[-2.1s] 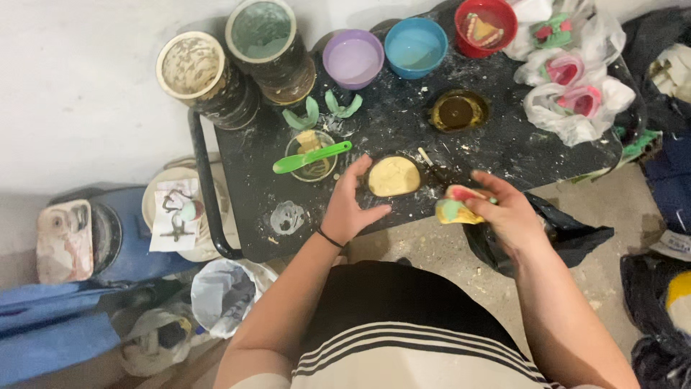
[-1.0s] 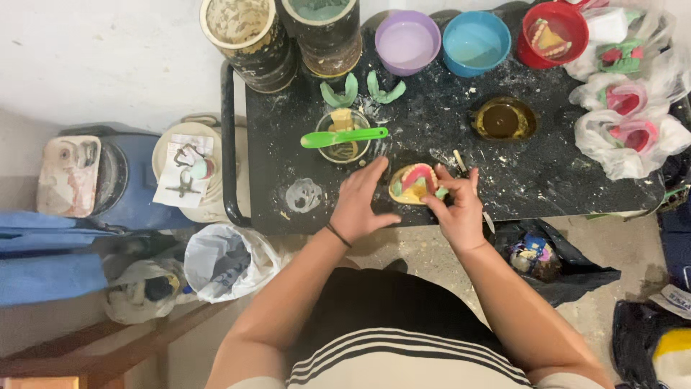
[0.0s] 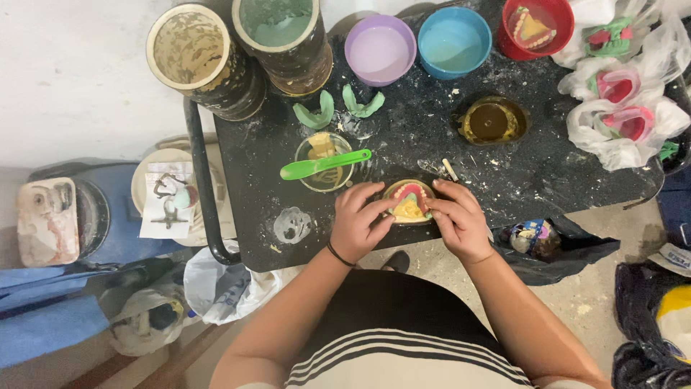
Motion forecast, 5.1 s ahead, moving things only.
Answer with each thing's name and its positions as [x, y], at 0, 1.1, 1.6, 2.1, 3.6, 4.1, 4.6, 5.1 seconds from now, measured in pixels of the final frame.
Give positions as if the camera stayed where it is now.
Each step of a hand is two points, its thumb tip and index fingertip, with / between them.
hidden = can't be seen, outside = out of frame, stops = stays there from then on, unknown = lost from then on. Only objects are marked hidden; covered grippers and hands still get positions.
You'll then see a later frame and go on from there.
left hand: [394, 218]/[397, 202] [403, 235]/[387, 196] [406, 232]/[398, 202] [409, 238]/[399, 202] [371, 220]/[369, 182] [377, 232]/[385, 201] [375, 233]/[394, 208] [373, 230]/[394, 208]
right hand: [436, 211]/[427, 201] [440, 210]/[432, 195] [433, 212]/[425, 196] [433, 212]/[425, 197] [462, 176]/[457, 154] [447, 208]/[444, 190] [437, 219]/[425, 209] [441, 218]/[422, 205]

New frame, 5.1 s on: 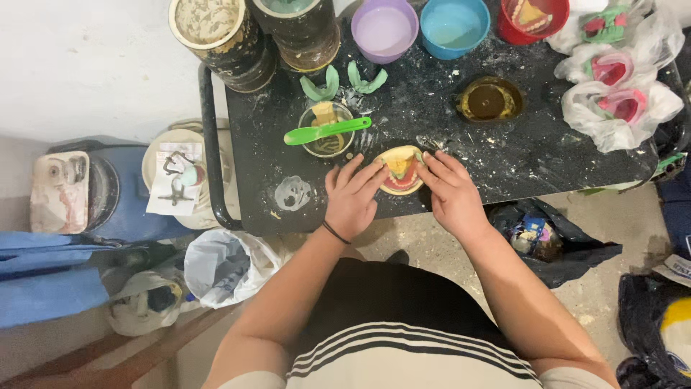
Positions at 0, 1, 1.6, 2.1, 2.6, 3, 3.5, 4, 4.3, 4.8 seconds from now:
thin metal spatula knife: hidden hidden hidden hidden [448, 170] [469, 177] [447, 177] [440, 200] [431, 213] [390, 194]
left hand: [369, 193]/[389, 169] [377, 193]/[399, 183] [372, 195]/[394, 179] [374, 197]/[394, 178] [371, 193]/[376, 164] [387, 202]/[375, 161] [385, 198]/[383, 149] [390, 199]/[390, 143] [390, 203]/[391, 144] [319, 174]/[302, 110]
right hand: [434, 183]/[416, 167] [438, 184]/[414, 178] [433, 185]/[413, 175] [449, 173]/[420, 162] [451, 185]/[461, 164] [478, 192]/[471, 179] [454, 189]/[450, 178] [442, 210]/[439, 198] [427, 220]/[426, 209] [375, 201]/[379, 190]

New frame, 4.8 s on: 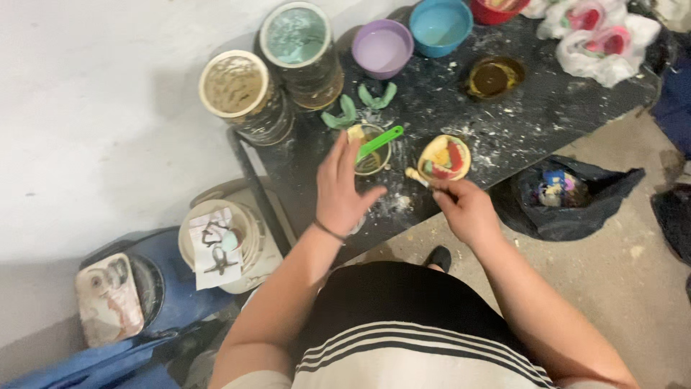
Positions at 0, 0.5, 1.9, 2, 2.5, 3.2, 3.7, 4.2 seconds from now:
thin metal spatula knife: [435, 189] [417, 170] [474, 199] [471, 201] [433, 183] [502, 145] [493, 179] [476, 129]
left hand: [384, 187]/[356, 136] [384, 170]/[374, 108] [445, 203]/[433, 148] [440, 206]/[429, 153] [386, 191]/[360, 138] [373, 161]/[353, 105] [436, 137]/[440, 98] [399, 188]/[399, 144]
right hand: [436, 196]/[435, 186] [430, 178]/[430, 183] [476, 208]/[475, 195] [471, 209]/[470, 197] [430, 190]/[428, 178] [493, 155]/[490, 163] [495, 174]/[488, 178] [479, 117]/[469, 124]

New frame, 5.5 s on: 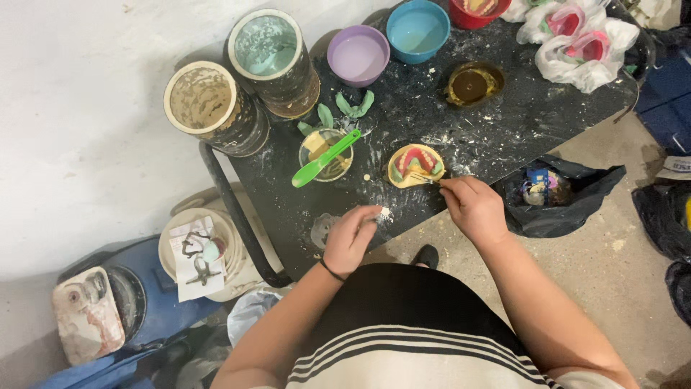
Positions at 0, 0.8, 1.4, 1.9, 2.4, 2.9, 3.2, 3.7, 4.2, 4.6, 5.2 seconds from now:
thin metal spatula knife: [439, 183] [452, 182] [453, 178] [461, 175] [453, 172] [446, 177] [448, 172] [452, 178] [458, 183] [474, 175] [471, 177]
left hand: [371, 222]/[379, 208] [415, 192]/[406, 152] [398, 227]/[385, 191] [400, 232]/[392, 199] [403, 232]/[399, 201] [401, 233]/[395, 203] [399, 233]/[395, 201] [400, 231]/[395, 200] [400, 230]/[396, 200] [401, 231]/[396, 200] [400, 237]/[398, 208]
right hand: [445, 191]/[442, 185] [457, 190]/[454, 181] [453, 184]/[453, 178] [466, 182]/[465, 176] [460, 179]/[457, 173] [452, 183]/[450, 177] [453, 179]/[451, 173] [455, 184]/[455, 177] [465, 188]/[464, 182] [478, 181]/[479, 174] [475, 188]/[476, 181]

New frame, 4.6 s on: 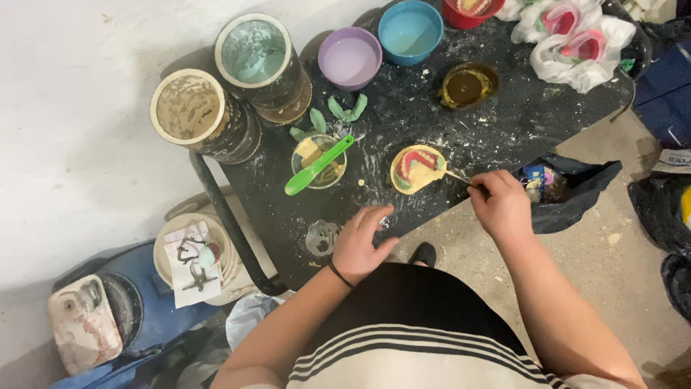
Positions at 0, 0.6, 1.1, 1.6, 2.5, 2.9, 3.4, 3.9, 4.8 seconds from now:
thin metal spatula knife: [468, 182] [465, 184] [447, 191] [430, 204] [363, 179] [487, 157] [463, 177] [472, 180] [446, 160]
left hand: [395, 241]/[390, 211] [393, 247]/[391, 218] [393, 250]/[390, 222] [389, 254]/[387, 227] [345, 181]/[314, 125] [364, 182]/[351, 136] [425, 223]/[389, 133] [430, 227]/[386, 148] [411, 212]/[416, 176]
right hand: [472, 188]/[472, 181] [469, 195]/[469, 188] [447, 198]/[447, 191] [433, 212]/[433, 206] [373, 186]/[369, 182] [489, 163]/[481, 164] [469, 169]/[459, 171] [476, 170]/[468, 172] [426, 171]/[436, 154]

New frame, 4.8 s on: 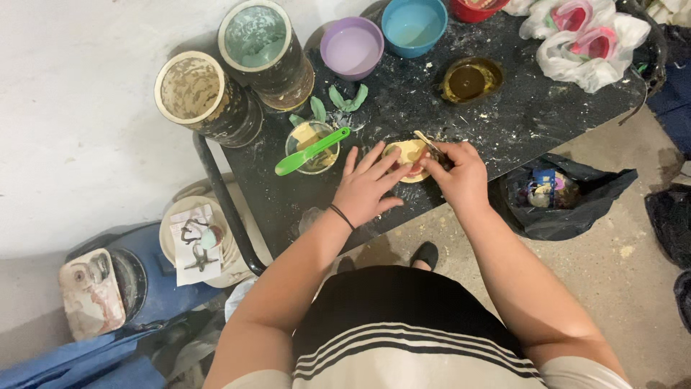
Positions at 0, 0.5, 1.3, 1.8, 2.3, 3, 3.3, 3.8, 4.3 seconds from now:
thin metal spatula knife: [442, 152] [439, 154] [470, 147] [443, 153] [445, 149] [450, 184] [455, 180] [458, 171] [464, 159]
left hand: [404, 203]/[410, 166] [402, 204]/[410, 167] [399, 188]/[393, 154] [399, 194]/[406, 166] [405, 196]/[406, 166] [393, 227]/[396, 210] stops
right hand: [421, 163]/[431, 146] [422, 162]/[431, 147] [444, 155]/[451, 147] [425, 163]/[435, 147] [425, 160]/[435, 144] [456, 188]/[448, 178] [463, 185]/[458, 177] [466, 178]/[460, 170] [470, 167]/[465, 157]

